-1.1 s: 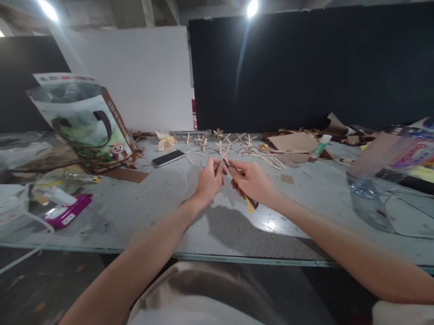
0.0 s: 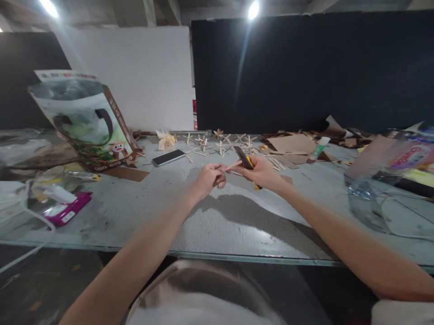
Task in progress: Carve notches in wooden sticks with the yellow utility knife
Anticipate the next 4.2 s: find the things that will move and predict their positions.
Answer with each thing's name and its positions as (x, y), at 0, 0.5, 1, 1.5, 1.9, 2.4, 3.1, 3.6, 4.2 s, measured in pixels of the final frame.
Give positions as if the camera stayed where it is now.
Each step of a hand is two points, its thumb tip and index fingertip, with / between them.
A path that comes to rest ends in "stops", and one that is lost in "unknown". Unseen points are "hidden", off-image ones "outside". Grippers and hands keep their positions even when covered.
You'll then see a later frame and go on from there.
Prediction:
yellow utility knife: (249, 165) (252, 164) (242, 171) (242, 170) (242, 169) (242, 169) (241, 176) (243, 179) (242, 183)
flat wooden stick: (229, 167) (225, 164) stops
left hand: (231, 166)/(226, 174) (223, 152)/(232, 169) (228, 155)/(228, 164) (223, 160)/(227, 164) (224, 162)/(227, 167) (224, 164)/(226, 174) (224, 167)/(227, 174) (222, 168)/(227, 173) (223, 164)/(226, 170)
right hand: (231, 167)/(234, 172) (234, 157)/(241, 165) (225, 164)/(233, 171) (235, 164)/(237, 172) (235, 166)/(239, 176) (235, 167)/(237, 177) (232, 170)/(231, 180) (230, 170)/(234, 182) (226, 169)/(228, 178)

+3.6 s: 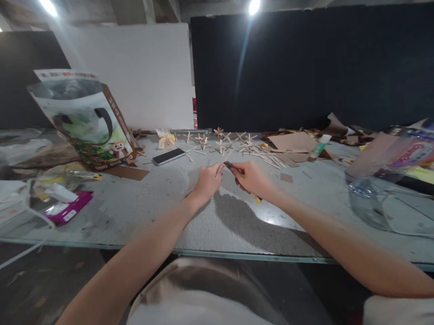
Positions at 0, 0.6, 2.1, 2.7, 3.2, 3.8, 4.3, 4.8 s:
yellow utility knife: (243, 178) (242, 181) (243, 175) (245, 164) (243, 166) (242, 166) (244, 164) (251, 158)
left hand: (222, 167)/(227, 172) (222, 163)/(226, 169) (227, 160)/(226, 169) (235, 164)/(229, 168) (239, 169)/(230, 169) (239, 168)/(231, 168) (232, 160)/(225, 164) (232, 164)/(229, 168)
right hand: (229, 169)/(233, 180) (226, 167)/(228, 176) (228, 160)/(234, 169) (230, 164)/(232, 165) (230, 164)/(231, 167) (231, 163)/(232, 165) (234, 161)/(235, 166) (236, 158)/(240, 161)

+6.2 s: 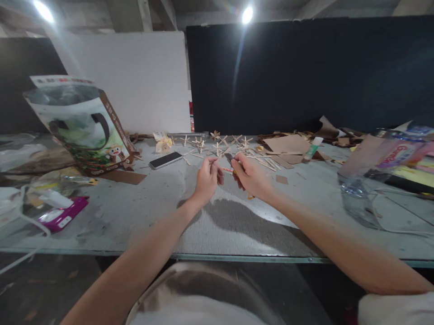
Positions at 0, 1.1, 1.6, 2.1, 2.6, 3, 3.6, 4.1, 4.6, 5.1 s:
yellow utility knife: (239, 174) (239, 184) (236, 190) (234, 190) (235, 190) (236, 190) (237, 187) (244, 165) (240, 171) (236, 179)
flat wooden stick: (217, 162) (223, 158) (222, 158) (222, 158) (222, 158) (222, 158) (225, 164) (225, 169) stops
left hand: (218, 159)/(218, 162) (221, 160)/(218, 166) (219, 158)/(220, 164) (220, 161)/(218, 165) (219, 161)/(219, 164) (220, 161)/(219, 164) (222, 166)/(223, 169) (224, 170)/(227, 173) (223, 175)/(227, 179) (222, 182)/(225, 185)
right hand: (231, 162)/(235, 169) (224, 166)/(229, 175) (221, 167)/(227, 175) (221, 168)/(225, 176) (222, 166)/(226, 175) (222, 167)/(226, 174) (223, 166)/(226, 174) (229, 167)/(232, 166) (224, 172)/(227, 176) (234, 180)/(228, 181)

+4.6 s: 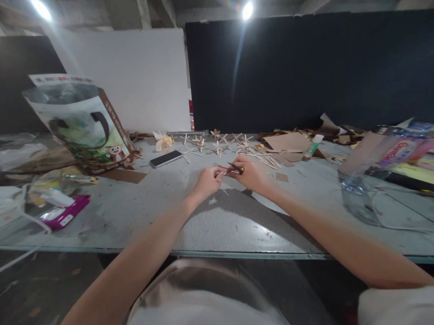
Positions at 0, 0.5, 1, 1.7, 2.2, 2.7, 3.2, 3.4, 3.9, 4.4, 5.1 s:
yellow utility knife: (240, 169) (236, 177) (243, 167) (242, 171) (240, 168) (237, 170) (236, 172) (236, 172) (236, 173) (235, 174) (236, 183)
flat wooden stick: (224, 169) (223, 168) (225, 170) (217, 164) (216, 162) (215, 160) stops
left hand: (223, 173)/(227, 177) (222, 180)/(225, 183) (219, 171)/(223, 175) (222, 162)/(220, 158) (224, 163)/(222, 170) (222, 162)/(222, 173) (224, 162)/(223, 176) (225, 163)/(223, 176) (223, 163)/(224, 175) (223, 161)/(223, 174) (222, 158)/(219, 173)
right hand: (223, 170)/(227, 174) (234, 178)/(227, 179) (233, 165)/(238, 172) (226, 167)/(230, 174) (226, 167)/(235, 166) (229, 168)/(232, 175) (228, 171)/(223, 174) (228, 171)/(225, 176) (228, 170)/(228, 177) (227, 171)/(223, 175) (221, 167)/(221, 173)

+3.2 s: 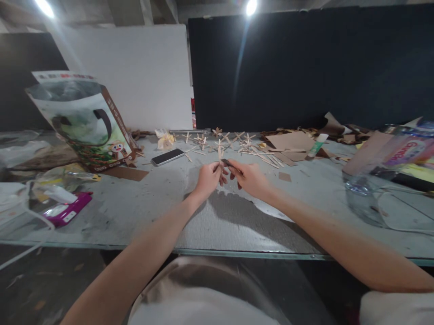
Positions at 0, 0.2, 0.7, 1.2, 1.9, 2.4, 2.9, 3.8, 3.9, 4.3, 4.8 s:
yellow utility knife: (239, 171) (238, 171) (238, 171) (238, 173) (239, 182) (240, 170) (239, 170) (237, 185) (235, 187) (244, 175) (244, 171)
flat wooden stick: (220, 158) (220, 158) (220, 158) (220, 158) (219, 156) (220, 155) (221, 155) (217, 157) (218, 157) (227, 158) (227, 170)
left hand: (226, 161)/(225, 174) (227, 161)/(225, 174) (225, 162)/(226, 174) (225, 160)/(225, 173) (224, 157)/(221, 172) (225, 156)/(224, 172) (225, 158)/(224, 173) (223, 161)/(225, 168) (224, 165)/(226, 168) (233, 163)/(229, 161) (235, 169)/(231, 172)
right hand: (230, 169)/(225, 172) (230, 170)/(227, 174) (230, 169)/(230, 175) (229, 169)/(225, 173) (223, 165)/(223, 171) (228, 165)/(223, 166) (228, 166)/(224, 170) (222, 168)/(221, 171) (221, 170)/(219, 172) (233, 156)/(238, 160) (226, 164)/(233, 172)

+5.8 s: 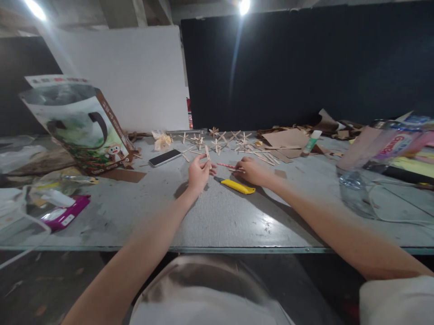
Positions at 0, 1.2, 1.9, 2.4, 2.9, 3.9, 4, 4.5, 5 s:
flat wooden stick: (207, 156) (220, 160) (221, 163) (222, 166) (221, 167) (200, 161) (187, 160) (168, 159) (168, 160)
left hand: (213, 158)/(208, 157) (225, 164)/(220, 164) (222, 169)/(225, 165) (222, 172)/(226, 167) (220, 172)/(227, 167) (201, 166)/(204, 156) (193, 164)/(190, 154) (173, 161)/(164, 154) (173, 164)/(167, 156)
right hand: (234, 173)/(235, 171) (222, 164)/(226, 176) (220, 167)/(227, 179) (223, 169)/(226, 180) (223, 169)/(222, 177) (221, 174)/(227, 185) (223, 173)/(225, 183) (221, 162)/(224, 161) unknown

